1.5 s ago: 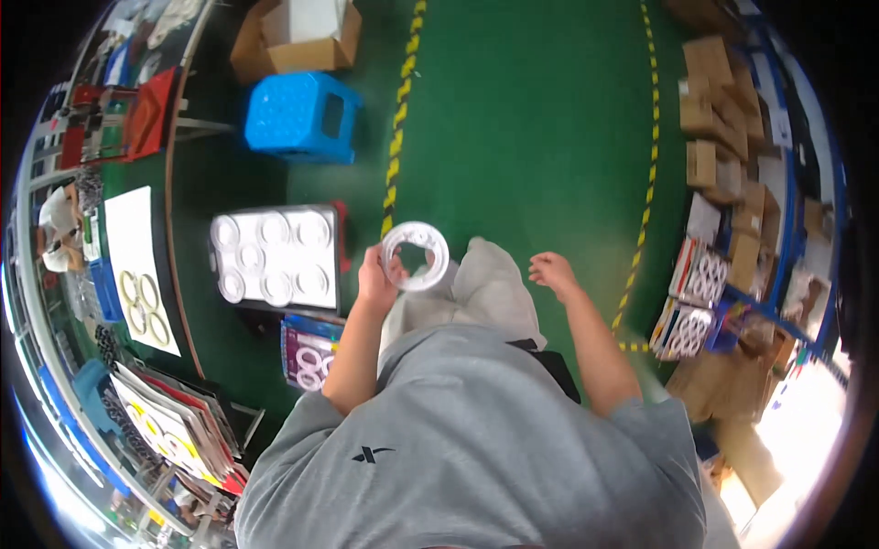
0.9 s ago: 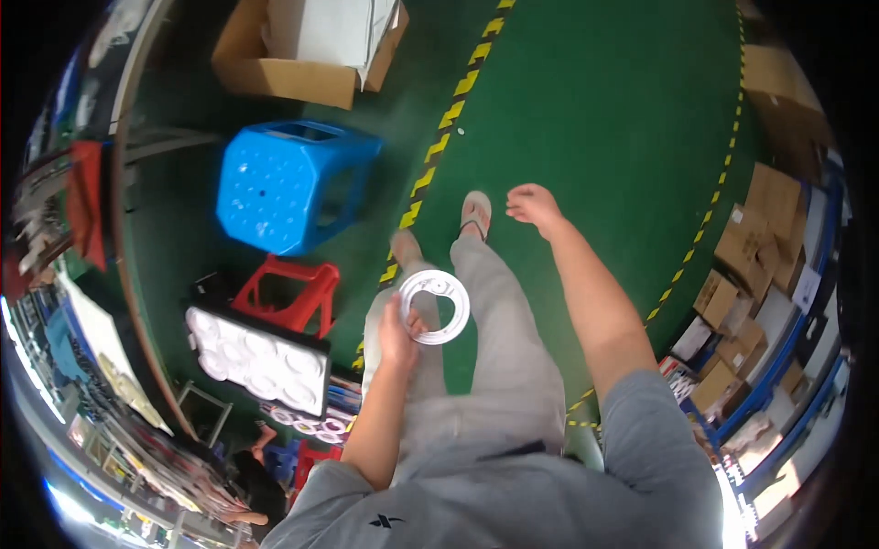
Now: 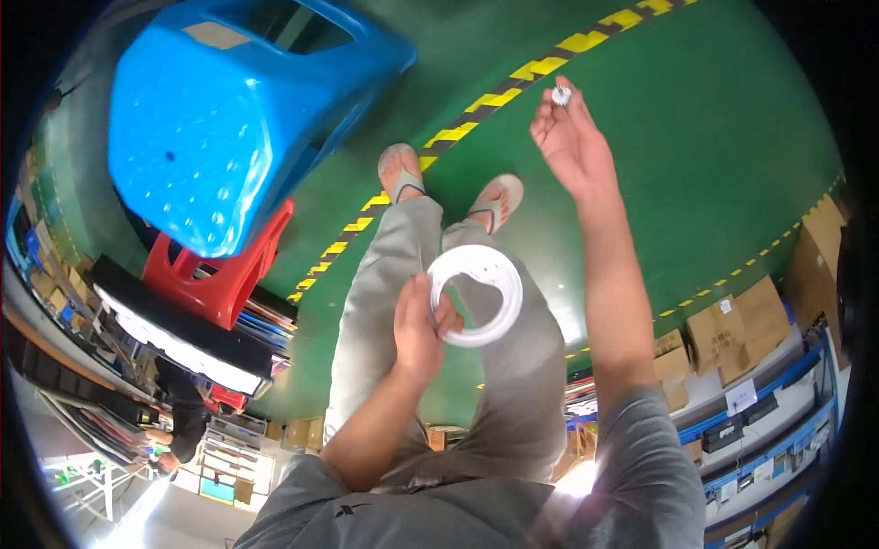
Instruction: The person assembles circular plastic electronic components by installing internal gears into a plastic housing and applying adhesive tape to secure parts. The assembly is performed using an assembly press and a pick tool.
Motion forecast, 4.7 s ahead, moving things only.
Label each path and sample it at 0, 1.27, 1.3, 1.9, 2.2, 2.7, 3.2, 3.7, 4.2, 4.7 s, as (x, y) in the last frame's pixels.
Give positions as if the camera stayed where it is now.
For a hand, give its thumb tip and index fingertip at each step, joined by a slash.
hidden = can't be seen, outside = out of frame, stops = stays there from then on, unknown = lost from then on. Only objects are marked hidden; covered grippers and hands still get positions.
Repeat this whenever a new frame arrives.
white plastic ring housing: (474, 295) hidden hidden outside (185, 546) (104, 463) (26, 353) (29, 325) (24, 326) hidden

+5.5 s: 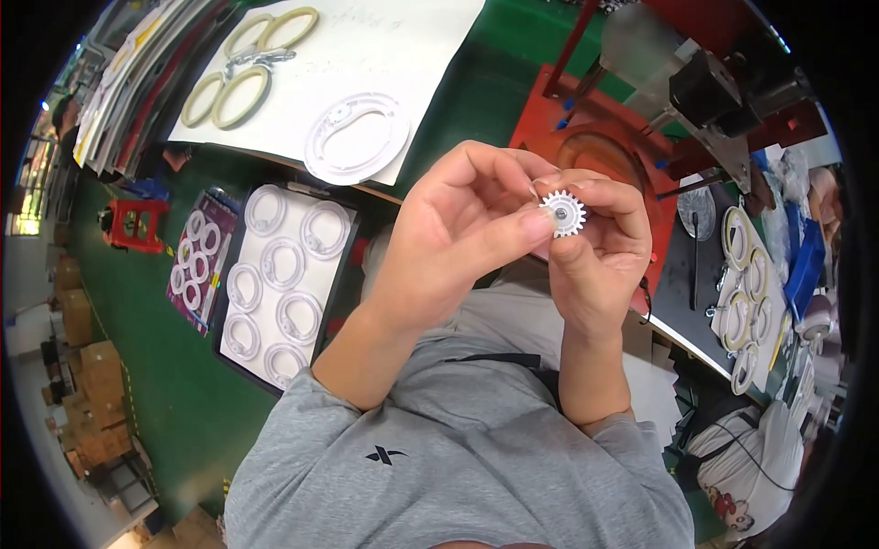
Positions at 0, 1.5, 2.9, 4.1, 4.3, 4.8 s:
white plastic ring housing: (357, 137) (350, 152) (464, 293) stops
small white gear with metal shaft: (562, 213) (589, 221) (538, 266) (525, 272) (524, 272) (517, 275)
left hand: (532, 222)/(523, 187) (326, 156)/(290, 146) (450, 275)/(446, 225) (459, 278)/(451, 229) (457, 279)/(452, 230) (461, 281)/(458, 232)
right hand: (546, 249)/(577, 190) (599, 239)/(596, 203) (530, 294)/(547, 244) (519, 301)/(532, 255) (519, 301)/(530, 258) (516, 300)/(523, 261)

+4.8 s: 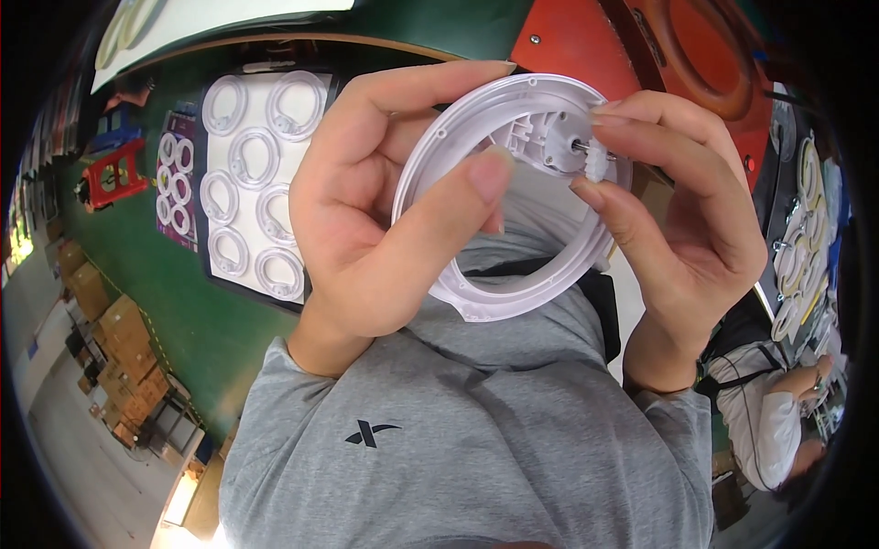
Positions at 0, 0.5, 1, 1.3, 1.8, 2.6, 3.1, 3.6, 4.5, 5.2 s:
white plastic ring housing: (511, 196) (516, 203) (528, 204) (578, 195) (718, 61) (710, 45) stops
small white gear with metal shaft: (595, 155) (574, 155) hidden hidden hidden hidden hidden hidden hidden hidden
beige toothed ring with metal clasp: (137, 16) (137, 16) (137, 16) (137, 16) (137, 16) (137, 16) (172, 39) (381, 196) (640, 199) (693, 184)
left hand: (492, 164)/(479, 69) (500, 162)/(489, 77) (489, 161)/(490, 87) (532, 135)/(540, 78) (693, 21)/outside unknown
right hand: (588, 198)/(611, 133) (584, 205)/(589, 136) (570, 180)/(597, 132) (595, 172)/(635, 127) (695, 139)/(722, 94) (620, 201)/(653, 128) (491, 229)/(494, 197) (383, 264)/(382, 241) (713, 158)/(675, 226) (807, 229)/(786, 198)

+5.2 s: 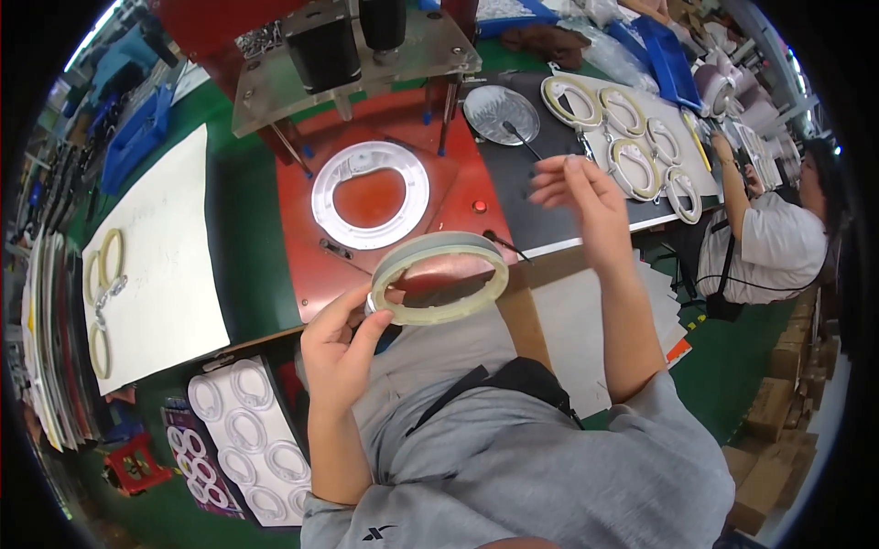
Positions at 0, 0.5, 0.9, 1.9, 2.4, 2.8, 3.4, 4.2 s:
beige toothed ring with metal clasp: (438, 279) (429, 269) (428, 273) (431, 282) (407, 312) (406, 322) (400, 340) (391, 216)
black-handled brush: (526, 144) (555, 140) (528, 101) (518, 193) (410, 247) (455, 262) (550, 112) (512, 178)
left hand: (387, 314)/(380, 282) (379, 304)/(376, 274) (378, 303)/(377, 281) (350, 300)/(357, 255) (320, 324)/(324, 278) (335, 334)/(331, 297) (352, 366)/(349, 325) (367, 237)/(344, 235)
right hand: (570, 161)/(542, 169) (562, 151)/(570, 149) (549, 119)/(552, 115) (574, 213)/(551, 196) (515, 238)/(480, 221) (581, 261)/(540, 228) (592, 129)/(579, 121) (412, 269)/(402, 234)

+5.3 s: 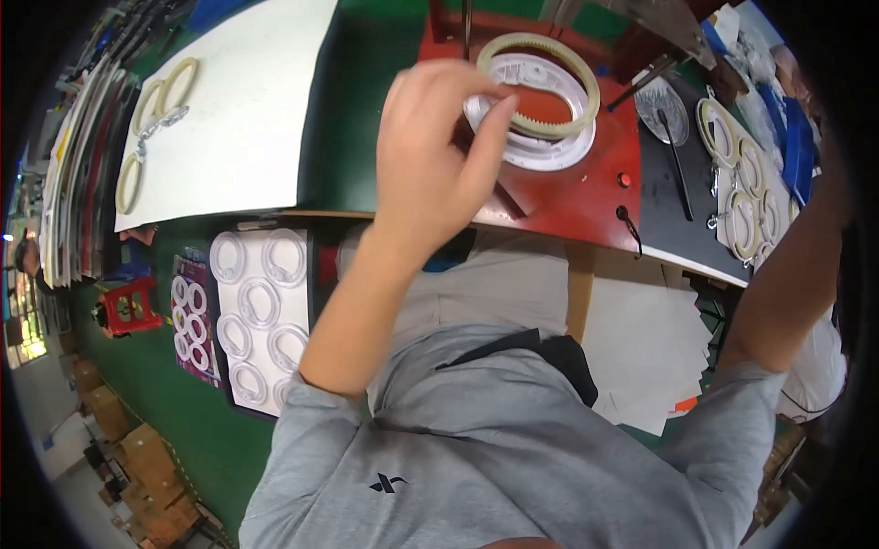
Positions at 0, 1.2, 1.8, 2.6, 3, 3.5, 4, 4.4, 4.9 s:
beige toothed ring with metal clasp: (538, 85) (551, 99) (539, 86) stops
left hand: (522, 113)/(516, 96) (569, 127)/(552, 95) (429, 258)/(422, 251) (388, 202)/(371, 188) (395, 209)/(391, 205) (409, 262)/(408, 257) (428, 213)/(416, 190) (418, 224)/(415, 207) (421, 240)/(408, 241)

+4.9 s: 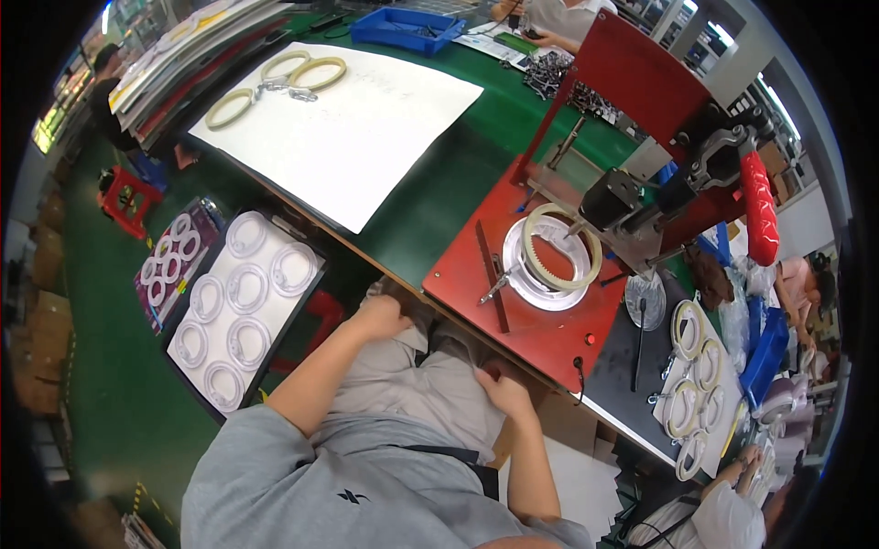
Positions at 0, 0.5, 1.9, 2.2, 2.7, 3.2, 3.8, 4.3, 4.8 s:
beige toothed ring with metal clasp: (562, 247) (562, 247) (565, 246) (568, 249) (561, 248) (559, 250) (556, 258) (551, 260) (549, 261)
left hand: (407, 324)/(395, 320) (455, 333)/(458, 320) (530, 298)/(540, 290) (520, 277)/(529, 272) (508, 278)/(513, 273) (490, 292)/(506, 283) (482, 290)/(510, 272) (513, 255)/(514, 240) (522, 242)/(537, 239)
right hand: (477, 376)/(483, 374) (498, 422)/(492, 410) (573, 307)/(572, 286) (563, 297)/(564, 279) (558, 297)/(564, 282) (559, 303)/(561, 285) (543, 311)/(545, 290) (536, 308)/(539, 288) (544, 300)/(551, 276)

